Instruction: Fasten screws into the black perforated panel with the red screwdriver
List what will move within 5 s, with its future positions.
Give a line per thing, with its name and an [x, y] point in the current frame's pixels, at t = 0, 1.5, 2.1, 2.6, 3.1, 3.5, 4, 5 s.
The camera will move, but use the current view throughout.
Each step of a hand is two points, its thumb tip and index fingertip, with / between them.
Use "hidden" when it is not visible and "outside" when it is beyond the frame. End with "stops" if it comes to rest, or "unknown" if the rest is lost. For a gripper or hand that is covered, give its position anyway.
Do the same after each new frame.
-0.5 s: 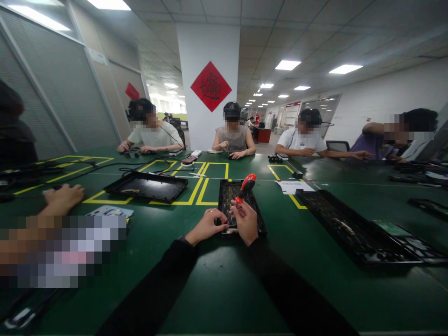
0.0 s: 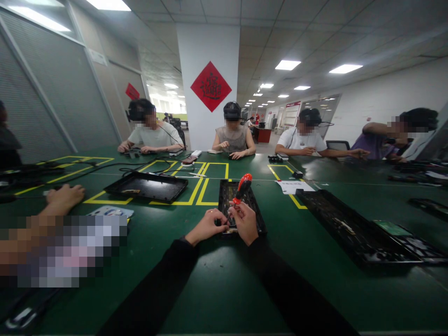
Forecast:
left hand: [228, 227]/[224, 226] [218, 209]/[225, 223] [228, 221]/[228, 222] [225, 216]/[226, 222] [222, 212]/[226, 223] [221, 211]/[226, 224] [223, 213]/[226, 227] [229, 219]/[228, 221]

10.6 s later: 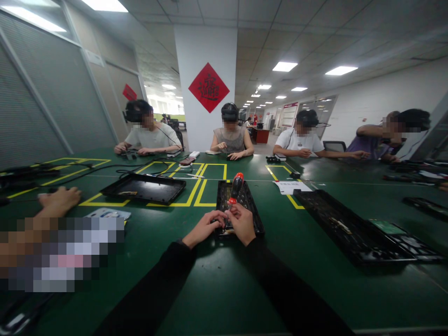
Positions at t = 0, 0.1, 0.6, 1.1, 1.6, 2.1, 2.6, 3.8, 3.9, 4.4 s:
left hand: [221, 224]/[227, 219] [221, 223]/[227, 220] [222, 224]/[224, 225] stops

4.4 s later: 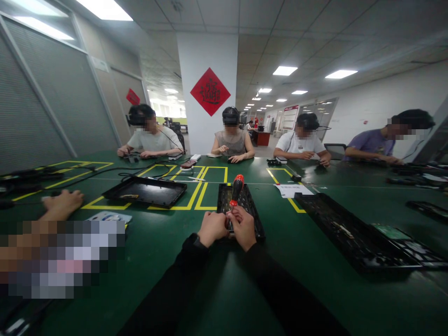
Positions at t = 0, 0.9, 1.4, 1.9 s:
left hand: [228, 231]/[225, 229] [226, 231]/[224, 229] [225, 233]/[224, 233] [230, 220]/[229, 225]

